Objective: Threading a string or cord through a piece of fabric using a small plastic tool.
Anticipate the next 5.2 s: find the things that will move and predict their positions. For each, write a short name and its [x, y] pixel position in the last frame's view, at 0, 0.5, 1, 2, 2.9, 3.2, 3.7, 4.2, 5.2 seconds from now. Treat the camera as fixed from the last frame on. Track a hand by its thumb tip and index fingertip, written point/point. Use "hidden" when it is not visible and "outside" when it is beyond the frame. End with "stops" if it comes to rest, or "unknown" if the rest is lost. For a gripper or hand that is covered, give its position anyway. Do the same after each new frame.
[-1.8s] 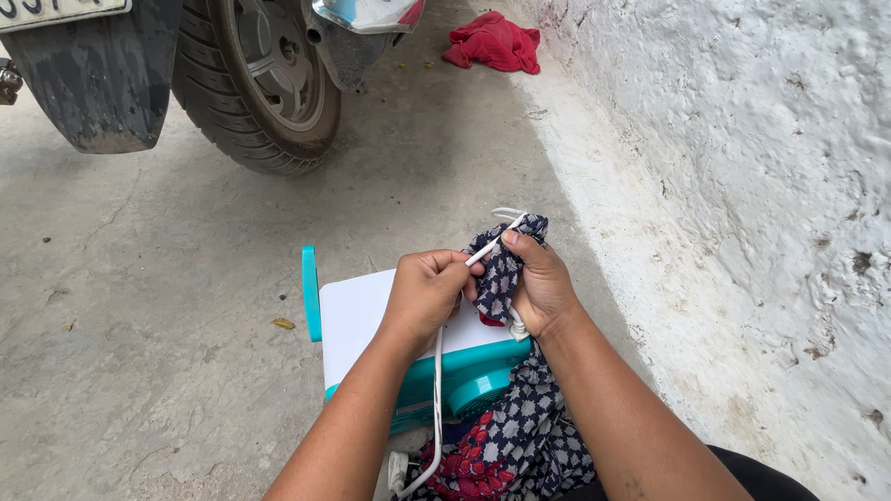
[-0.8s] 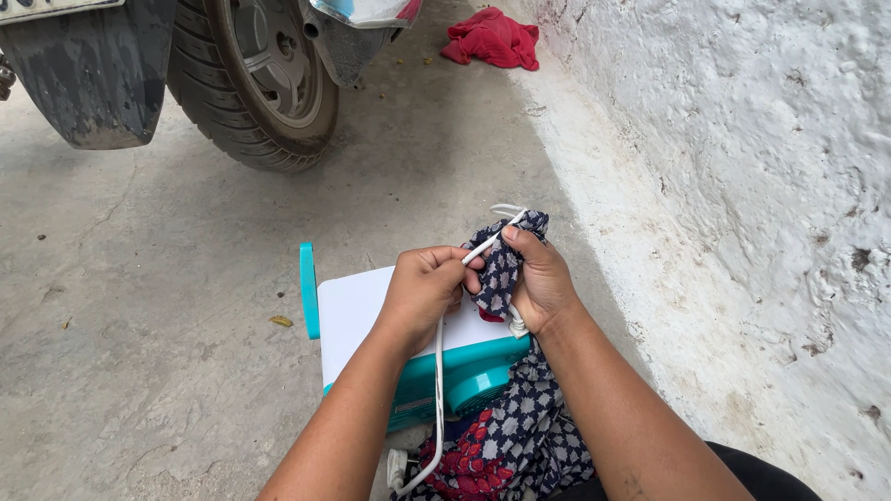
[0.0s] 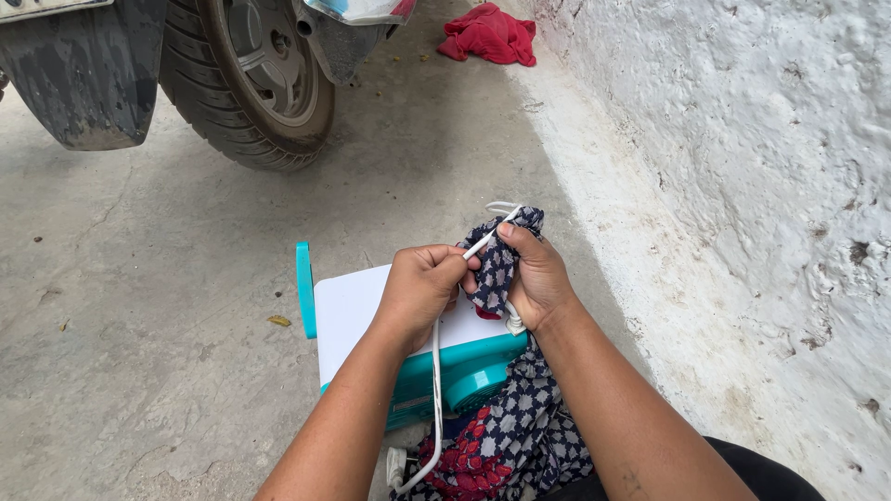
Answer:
navy patterned cloth with red patches: [494, 273] [494, 273] [497, 270] [499, 276] [495, 277] [498, 267] [497, 279] [490, 299] [493, 313]
white power cord with plug: [475, 249] [475, 249] [474, 251] [481, 257] [475, 257] [476, 250] [470, 262] [466, 267] [467, 284]
left hand: [465, 262]/[480, 267] [470, 262]/[481, 270] [468, 265]/[475, 249] [474, 276]/[485, 250] [464, 270]/[477, 268] [460, 259]/[479, 259] [451, 272]/[476, 270] [450, 275]/[462, 268] [444, 285]/[463, 278]
right hand: [501, 227]/[493, 232] [501, 227]/[491, 231] [504, 225]/[495, 225] [505, 230]/[494, 235] [500, 228]/[489, 234] [504, 224]/[492, 231] [501, 231]/[491, 239] [473, 252]/[478, 250] [482, 268]/[491, 264]

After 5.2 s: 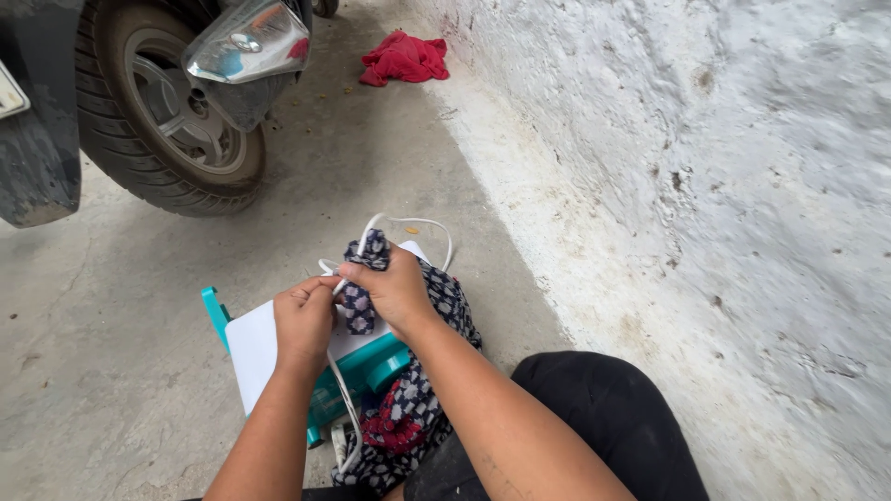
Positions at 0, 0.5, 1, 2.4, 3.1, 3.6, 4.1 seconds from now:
navy patterned cloth with red patches: [359, 302] [361, 284] stops
white power cord with plug: [341, 284] [340, 274] [345, 272] [346, 269] stops
left hand: [328, 289]/[345, 281] [333, 288]/[348, 274] [338, 280]/[349, 283] [338, 272]/[344, 278] stops
right hand: [341, 268]/[351, 264] [348, 247]/[351, 244] [350, 251]/[353, 248] [352, 249]/[358, 244] [356, 243]/[362, 239] stops

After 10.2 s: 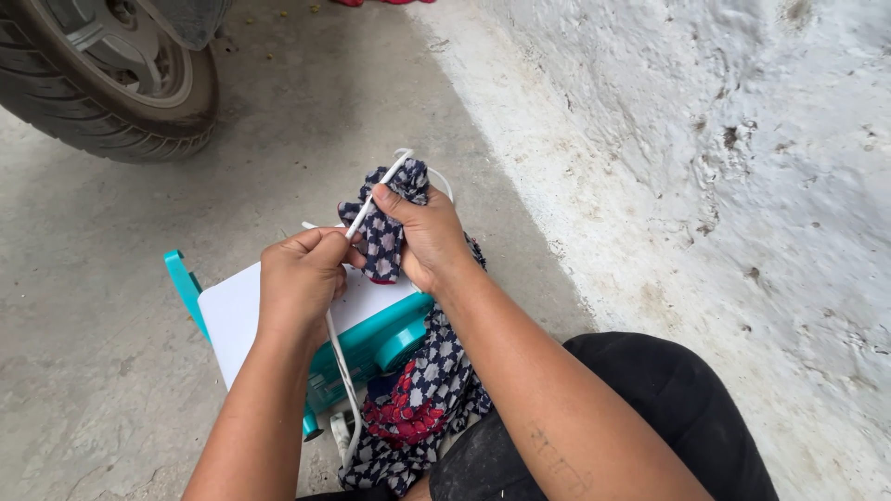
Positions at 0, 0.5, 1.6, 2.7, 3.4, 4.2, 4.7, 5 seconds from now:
navy patterned cloth with red patches: [383, 241] [386, 239] [378, 229] [375, 203] [398, 204] [407, 220] [400, 220] [390, 234]
white power cord with plug: [356, 223] [360, 219] [372, 262] [360, 233] [376, 238] [385, 218] [376, 214] [366, 223]
left hand: [346, 236]/[360, 237] [350, 235]/[362, 234] [357, 251]/[369, 233] [355, 246]/[360, 233] [368, 247]/[372, 237] [380, 229]/[381, 224] [375, 228]/[373, 219] [364, 225]/[366, 219]
right hand: [381, 185]/[383, 183] [384, 183]/[388, 179] [358, 197]/[368, 193] [340, 217]/[353, 207] [374, 198]/[378, 195] [389, 184]/[395, 185] [378, 180]/[385, 182] [369, 190]/[372, 191]

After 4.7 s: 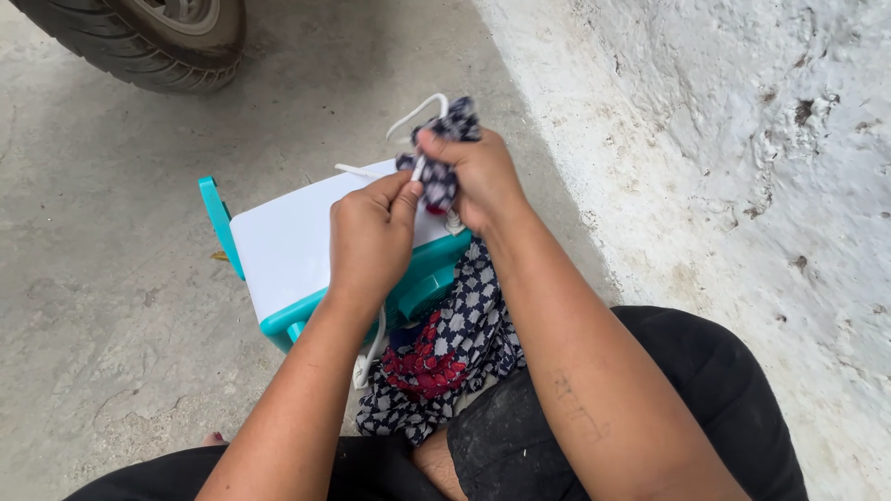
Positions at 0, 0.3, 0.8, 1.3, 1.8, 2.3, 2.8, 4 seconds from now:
navy patterned cloth with red patches: [440, 178] [431, 191] [443, 166] [428, 207] [453, 177] [443, 187] [432, 182] [428, 187]
white power cord with plug: [418, 170] [409, 177] [422, 164] [386, 157] [437, 187] [416, 189] [401, 180] [393, 180]
left hand: [418, 183]/[416, 174] [409, 179]/[409, 173] [417, 183]/[415, 180] [381, 175]/[384, 177] [435, 213]/[430, 216] [405, 210]/[420, 216] [387, 191]/[408, 193] [376, 187]/[393, 198]
right hand: [422, 133]/[428, 137] [415, 142]/[415, 145] [432, 120]/[429, 134] [413, 186]/[402, 163] [436, 130]/[429, 139] [427, 146]/[420, 140] [424, 132]/[420, 136] [414, 137]/[413, 141]

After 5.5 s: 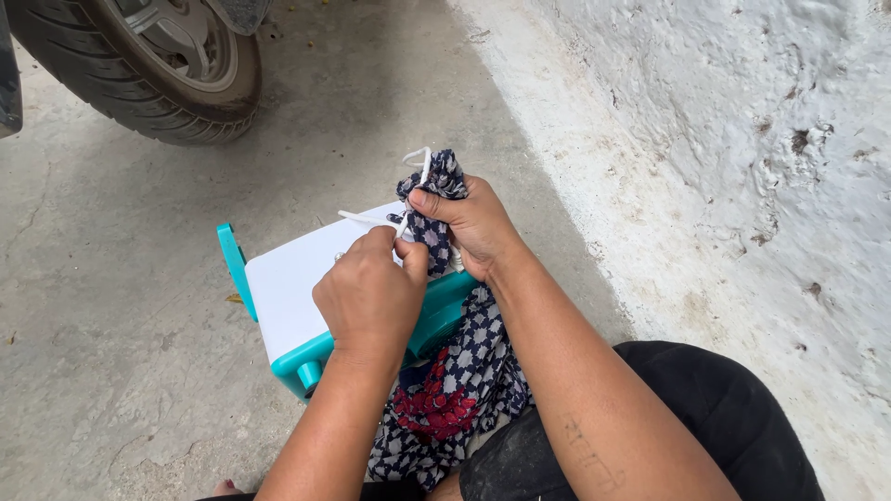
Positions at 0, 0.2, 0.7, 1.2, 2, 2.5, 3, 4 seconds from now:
navy patterned cloth with red patches: [433, 234] [433, 233] [418, 261] [431, 227] [439, 225] [429, 256] [427, 252] [415, 256]
white power cord with plug: [402, 227] [403, 227] [379, 230] [413, 240] [417, 228] [403, 209] [408, 234] [391, 177]
left hand: [399, 240]/[391, 243] [400, 245]/[395, 238] [380, 241]/[387, 239] [402, 274]/[413, 252] [396, 272]/[399, 251] [393, 256]/[393, 238] [400, 256]/[402, 242] [383, 250]/[389, 233]
right hand: [414, 191]/[417, 190] [416, 187]/[419, 186] [386, 220]/[393, 211] [421, 175]/[422, 191] [426, 175]/[425, 187] [387, 226]/[393, 223] [402, 197]/[404, 215] [383, 235]/[388, 231]

